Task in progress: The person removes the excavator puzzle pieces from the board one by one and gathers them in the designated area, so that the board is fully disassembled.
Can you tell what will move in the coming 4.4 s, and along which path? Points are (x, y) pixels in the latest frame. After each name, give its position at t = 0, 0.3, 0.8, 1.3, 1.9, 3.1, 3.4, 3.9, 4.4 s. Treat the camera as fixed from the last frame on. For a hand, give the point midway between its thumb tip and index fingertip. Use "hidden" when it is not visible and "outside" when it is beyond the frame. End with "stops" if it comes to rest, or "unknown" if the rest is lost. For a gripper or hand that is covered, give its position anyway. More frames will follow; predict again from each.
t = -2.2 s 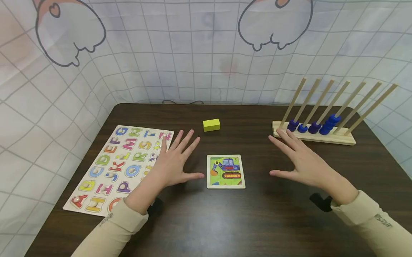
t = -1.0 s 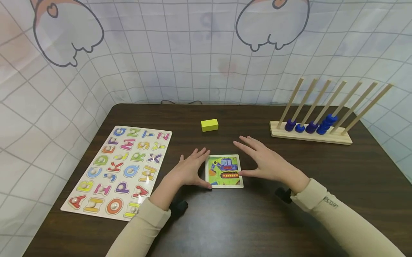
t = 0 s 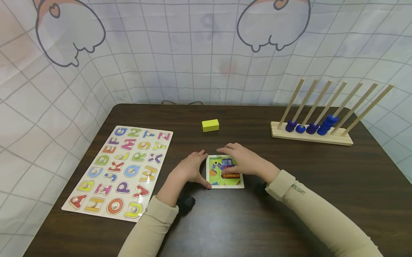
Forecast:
green corner puzzle piece with excavator arm joint: (214, 162) (214, 162) (214, 162) (214, 162) (214, 163) (215, 161) (215, 161) (220, 160) (233, 156)
right hand: (218, 161) (214, 161) (212, 163) (211, 165) (213, 165) (213, 161) (213, 160) (218, 158) (231, 155)

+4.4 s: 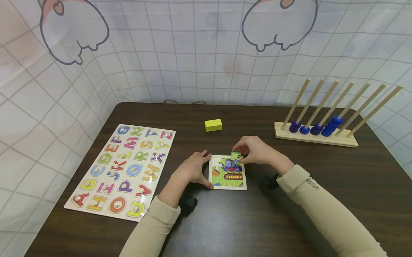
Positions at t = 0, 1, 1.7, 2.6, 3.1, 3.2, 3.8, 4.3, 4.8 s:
green corner puzzle piece with excavator arm joint: (236, 156) (264, 160) (265, 160) (264, 161) hidden hidden hidden hidden hidden
right hand: (234, 156) (262, 158) (263, 158) (252, 160) (239, 162) (237, 162) (225, 163) stops

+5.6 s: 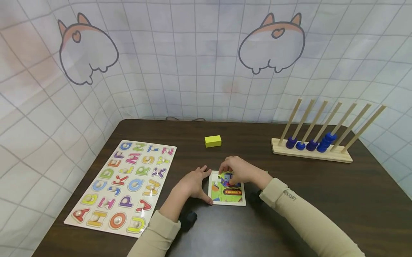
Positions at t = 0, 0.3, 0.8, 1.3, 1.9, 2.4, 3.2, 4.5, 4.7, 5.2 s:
yellow and blue puzzle piece with excavator cab front: (225, 176) (225, 177) (225, 178) (225, 176) (231, 174) (247, 170) (274, 174) (284, 176) stops
right hand: (222, 177) (223, 178) (222, 177) (222, 176) (228, 172) (243, 169) (271, 172) (279, 174) (277, 172) (262, 171)

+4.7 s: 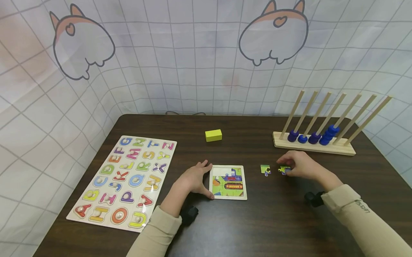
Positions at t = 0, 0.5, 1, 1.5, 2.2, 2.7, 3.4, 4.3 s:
green corner puzzle piece with blue cab rear: (238, 172) (238, 172) (238, 172) (238, 172) (238, 174) (237, 174) (243, 170) (268, 170)
right hand: (278, 166) (264, 165) (245, 168) (234, 174) (233, 175) (234, 174) (240, 168) (267, 167)

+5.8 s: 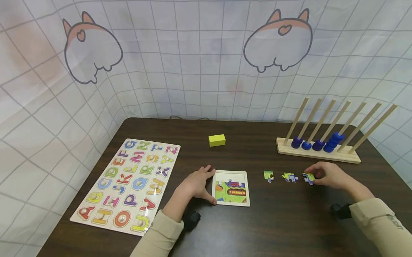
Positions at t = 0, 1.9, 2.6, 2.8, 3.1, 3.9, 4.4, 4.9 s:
right hand: (304, 176) (260, 178) (231, 181) (226, 183) (222, 183) stops

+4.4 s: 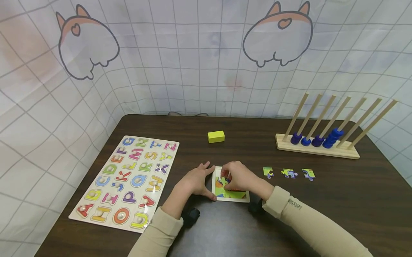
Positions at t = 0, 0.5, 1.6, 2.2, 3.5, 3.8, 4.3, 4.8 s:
green puzzle piece with orange excavator bucket: (222, 182) (222, 182) (240, 178) (258, 179) (271, 186) (271, 186) (270, 186) hidden
right hand: (222, 181) (221, 182) (239, 178) (258, 178) (269, 185) (269, 185) (264, 183) (250, 181)

